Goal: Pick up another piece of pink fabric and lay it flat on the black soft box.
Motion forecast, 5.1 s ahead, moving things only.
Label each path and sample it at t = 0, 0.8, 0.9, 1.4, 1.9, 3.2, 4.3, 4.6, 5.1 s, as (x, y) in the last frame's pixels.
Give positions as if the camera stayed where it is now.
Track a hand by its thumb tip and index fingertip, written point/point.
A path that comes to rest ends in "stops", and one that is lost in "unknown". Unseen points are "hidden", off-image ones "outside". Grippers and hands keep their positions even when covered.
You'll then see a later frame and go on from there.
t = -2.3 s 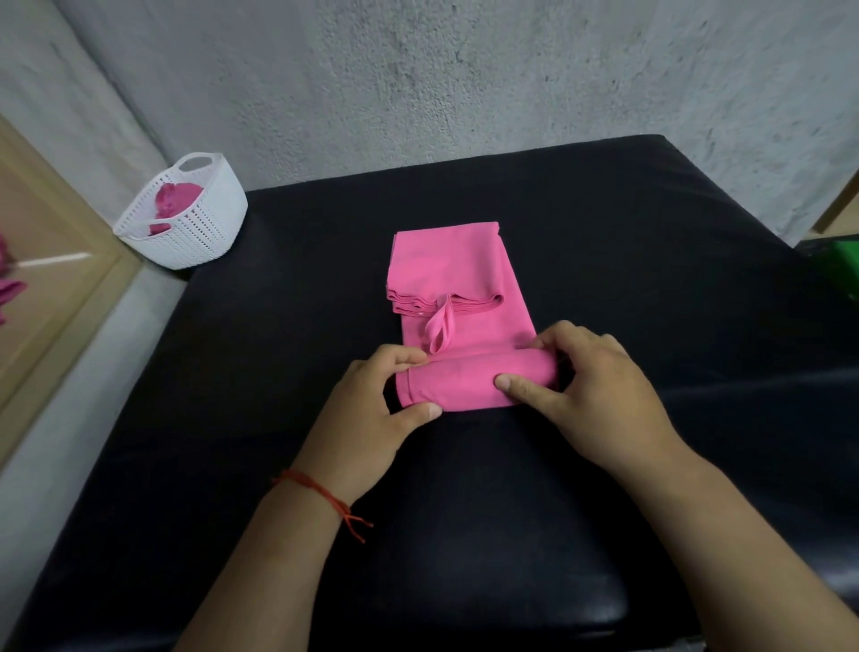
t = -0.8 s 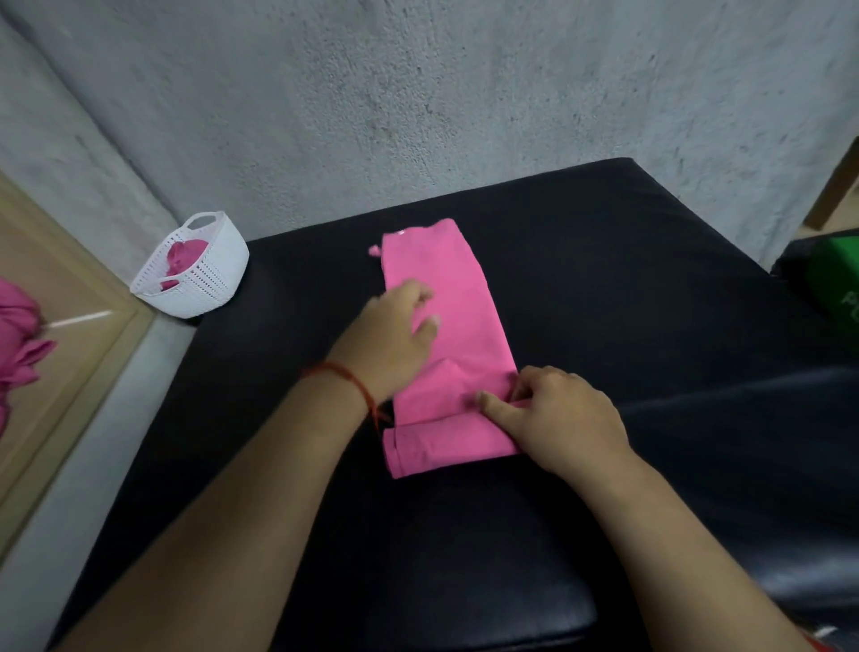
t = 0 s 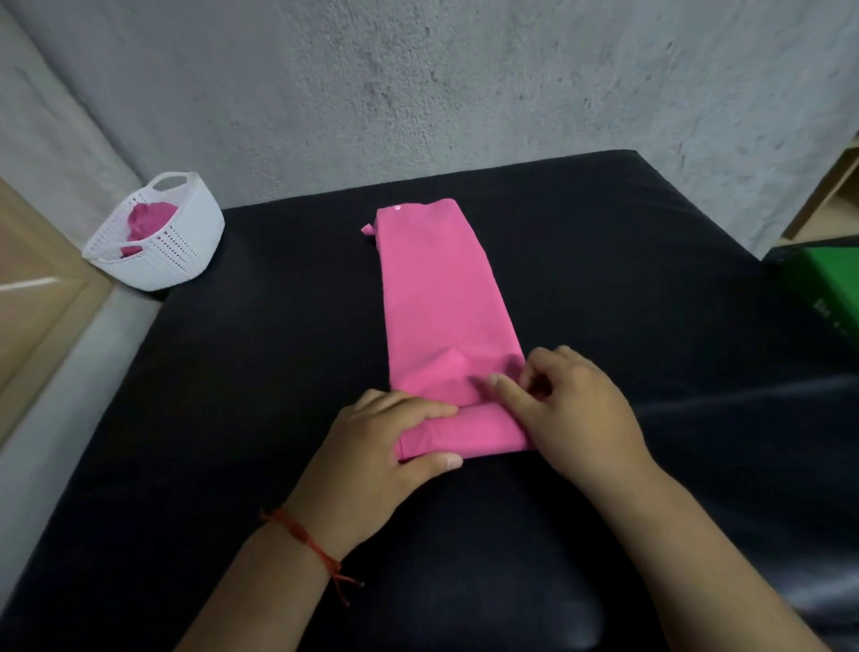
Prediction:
pink fabric with strap: (448, 333) (446, 347) (446, 346) (443, 337) (440, 329) (442, 327) (448, 342) (444, 342) (449, 360)
left hand: (460, 461)/(456, 408) (444, 415)/(444, 420) (452, 448)/(453, 430) (440, 392)/(442, 396) (431, 441)/(422, 385) (410, 391)/(404, 366) (414, 390)/(399, 370) (397, 356)/(393, 401) (398, 365)/(404, 390)
right hand: (489, 377)/(529, 399) (506, 373)/(500, 387) (505, 371)/(504, 387) (485, 370)/(512, 394) (494, 351)/(505, 381) (509, 336)/(513, 352) (518, 338)/(525, 382) (502, 347)/(507, 356) (514, 352)/(511, 387)

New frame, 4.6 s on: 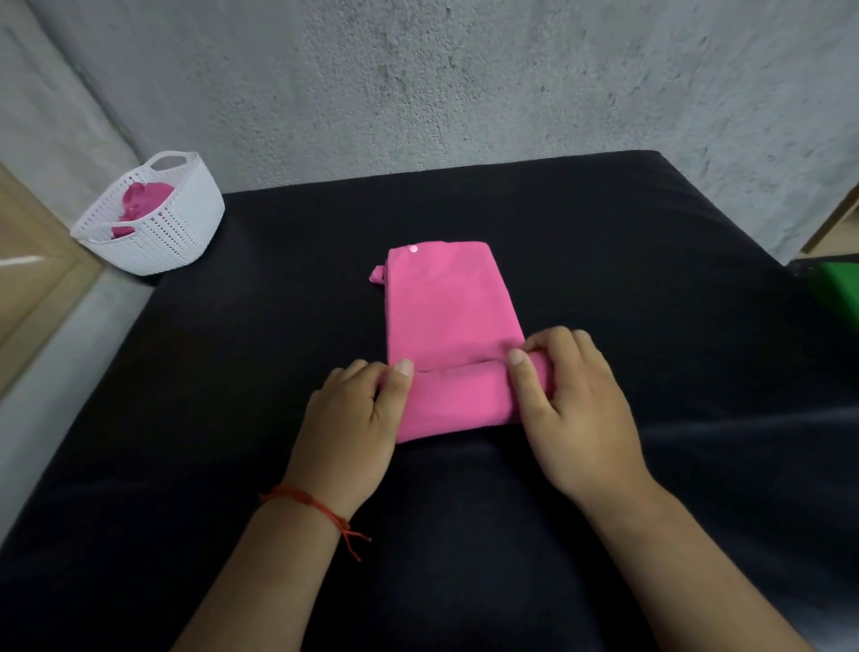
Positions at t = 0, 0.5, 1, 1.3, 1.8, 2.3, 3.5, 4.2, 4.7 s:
pink fabric with strap: (454, 345) (459, 366) (456, 361) (461, 391) (464, 388) (464, 417) (443, 442) (445, 435) (467, 443)
left hand: (403, 358)/(396, 408) (403, 369)/(408, 396) (444, 388)/(412, 400) (420, 377)/(394, 432) (476, 468)/(446, 393) (456, 397)/(438, 438) (407, 361)/(417, 405) (418, 363)/(418, 420) (443, 363)/(437, 341)
right hand: (518, 355)/(522, 364) (530, 360)/(525, 399) (516, 351)/(531, 384) (506, 367)/(518, 406) (514, 352)/(533, 388) (506, 370)/(511, 413) (447, 515)/(439, 413) (457, 491)/(459, 412) (433, 456)/(435, 441)

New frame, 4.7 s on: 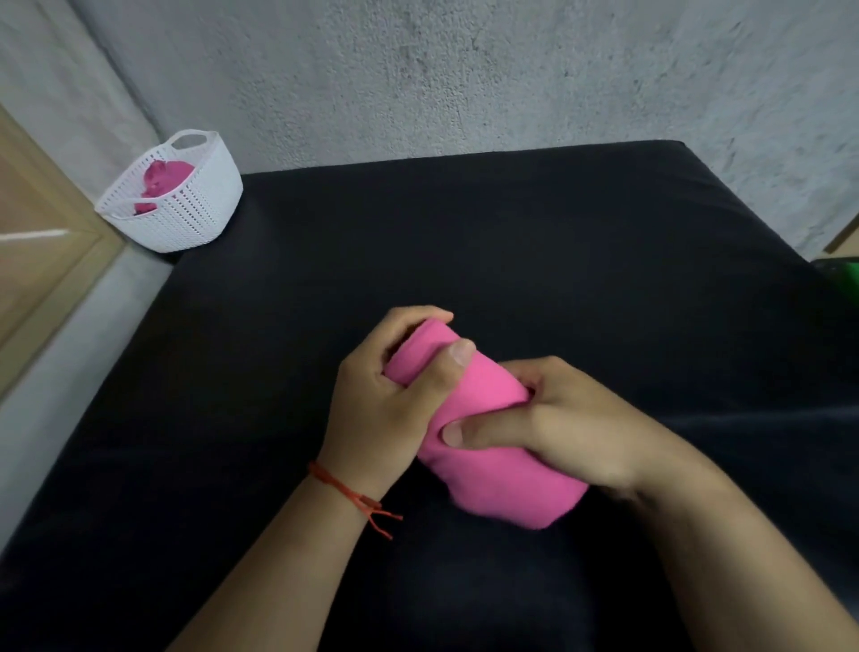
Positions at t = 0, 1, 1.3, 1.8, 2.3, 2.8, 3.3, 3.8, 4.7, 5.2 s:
pink fabric with strap: (483, 422) (444, 423) (457, 407) (473, 383) (492, 387) (441, 316) (442, 319) (458, 329) (542, 378) (550, 355)
left hand: (463, 342)/(456, 322) (419, 315)/(422, 331) (455, 357)/(434, 346) (440, 355)/(444, 356) (469, 437)/(474, 363) (446, 360)/(432, 322) (456, 359)/(442, 321) (467, 368)/(456, 334) (527, 427)/(527, 386) (511, 393)/(497, 355)
right hand: (450, 433)/(452, 419) (429, 494)/(404, 423) (467, 486)/(449, 385) (512, 427)/(497, 334) (532, 402)/(512, 338) (511, 320)/(518, 311) (485, 363)/(495, 313) (490, 361)/(501, 357) (599, 307)/(601, 314) (582, 376)/(520, 349)

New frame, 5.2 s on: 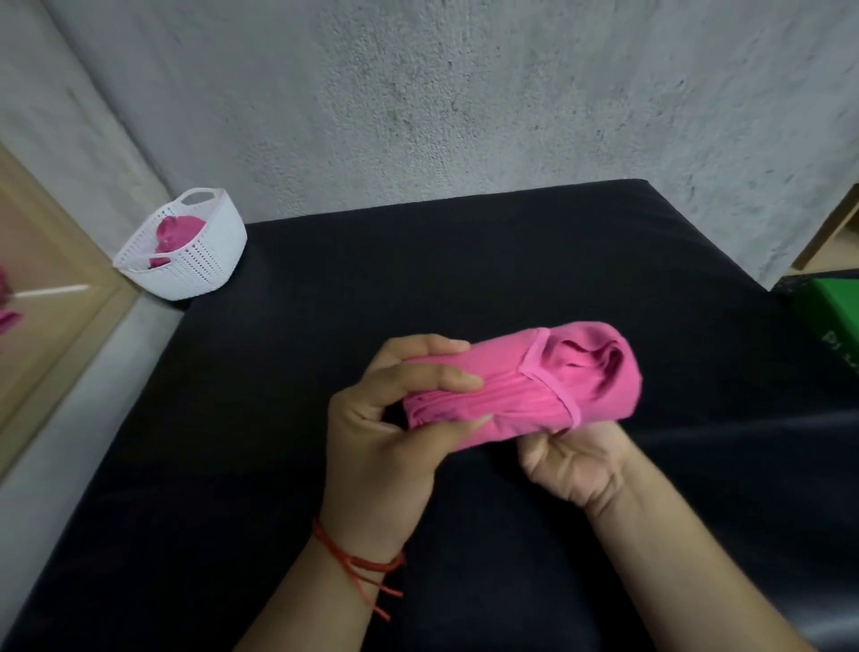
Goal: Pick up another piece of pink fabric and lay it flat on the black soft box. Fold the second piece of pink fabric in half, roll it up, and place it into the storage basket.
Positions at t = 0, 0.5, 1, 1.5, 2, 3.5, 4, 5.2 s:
pink fabric with strap: (523, 384) (488, 353) (464, 397) (462, 393) (473, 397) (351, 333) (222, 338) (197, 218)
left hand: (491, 418)/(476, 387) (457, 370)/(435, 336) (429, 380)/(430, 358) (418, 375)/(419, 356) (408, 346)/(428, 361) (162, 324)/(173, 290) outside outside
right hand: (551, 401)/(502, 378) (501, 384)/(480, 378) (514, 373)/(509, 357) (525, 358)/(524, 359) (536, 345)/(550, 371) (349, 360)/(354, 331) (102, 353)/(135, 328) outside

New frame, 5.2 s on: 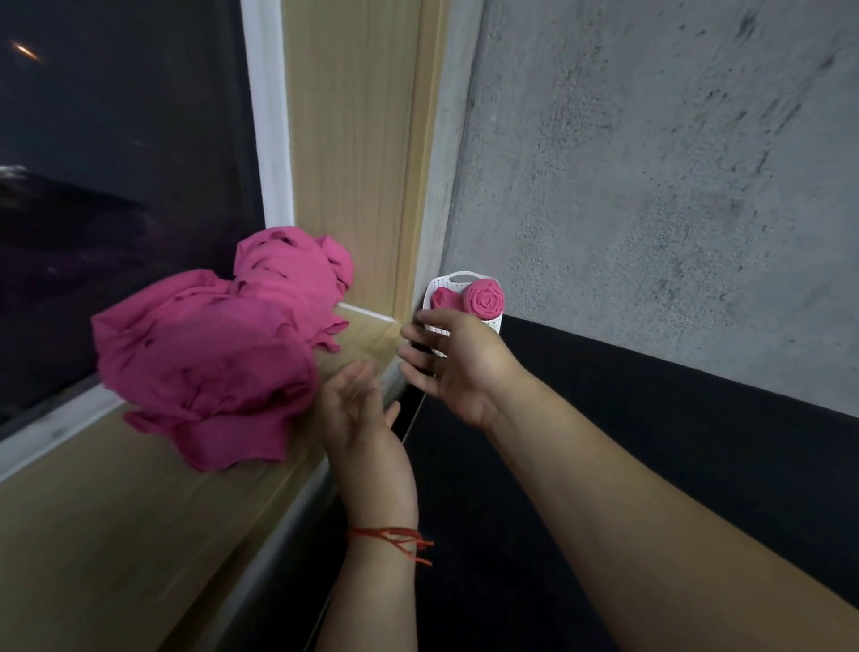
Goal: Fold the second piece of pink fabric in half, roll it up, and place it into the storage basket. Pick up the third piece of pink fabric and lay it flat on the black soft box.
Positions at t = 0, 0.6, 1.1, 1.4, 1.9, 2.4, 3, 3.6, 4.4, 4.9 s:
pink fabric with strap: (208, 370) (208, 370) (212, 361) (351, 361) (683, 478) (675, 537) (642, 532) (635, 513) (676, 609) (675, 613)
right hand: (420, 319)/(410, 319) (200, 419)/(191, 336) (256, 411)/(234, 406) (391, 401)/(373, 388) (795, 561)/(771, 503) (802, 581)/(811, 527) (849, 597)/(853, 589) (816, 592)/(806, 542) outside/(836, 536) (818, 594)/(797, 558)

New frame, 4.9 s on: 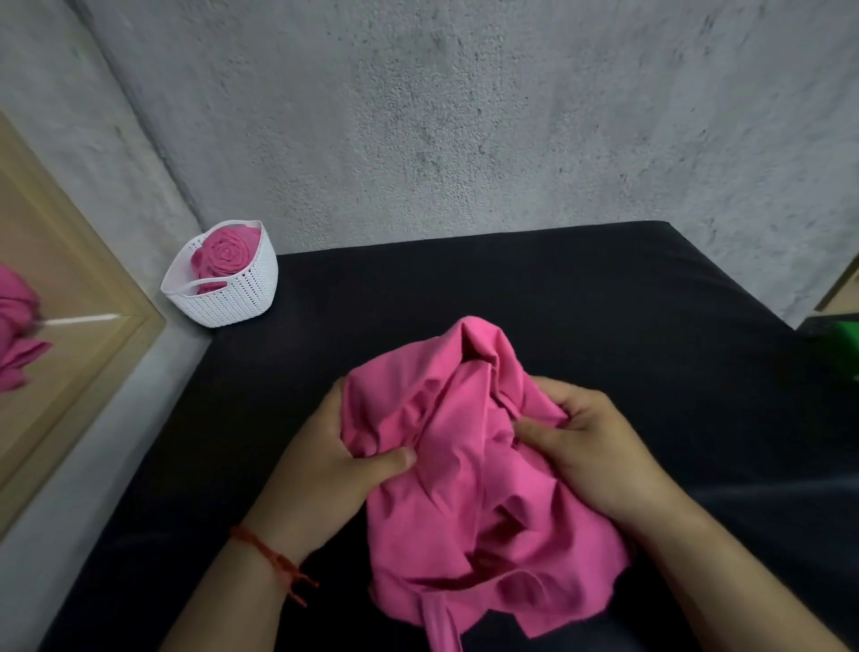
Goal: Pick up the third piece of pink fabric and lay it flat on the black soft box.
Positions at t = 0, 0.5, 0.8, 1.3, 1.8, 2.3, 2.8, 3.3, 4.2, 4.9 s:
pink fabric with strap: (476, 477) (453, 387) (452, 388) (519, 295) (552, 349) (505, 438) (515, 418) (491, 382) (555, 370) (535, 436)
left hand: (414, 470)/(391, 384) (351, 404)/(300, 366) (369, 398)/(297, 336) (411, 132)/(438, 102) (467, 379)/(475, 397) (473, 410)/(483, 374) (521, 402)/(488, 303) (424, 205)/(405, 175) (638, 414)/(645, 378) (390, 393)/(389, 402)
right hand: (508, 422)/(491, 395) (579, 371)/(571, 342) (546, 394)/(538, 329) (595, 377)/(591, 344) (573, 417)/(563, 393) (578, 390)/(560, 372) (542, 448)/(545, 351) (552, 419)/(543, 343) (638, 333)/(625, 335) (683, 396)/(670, 368)

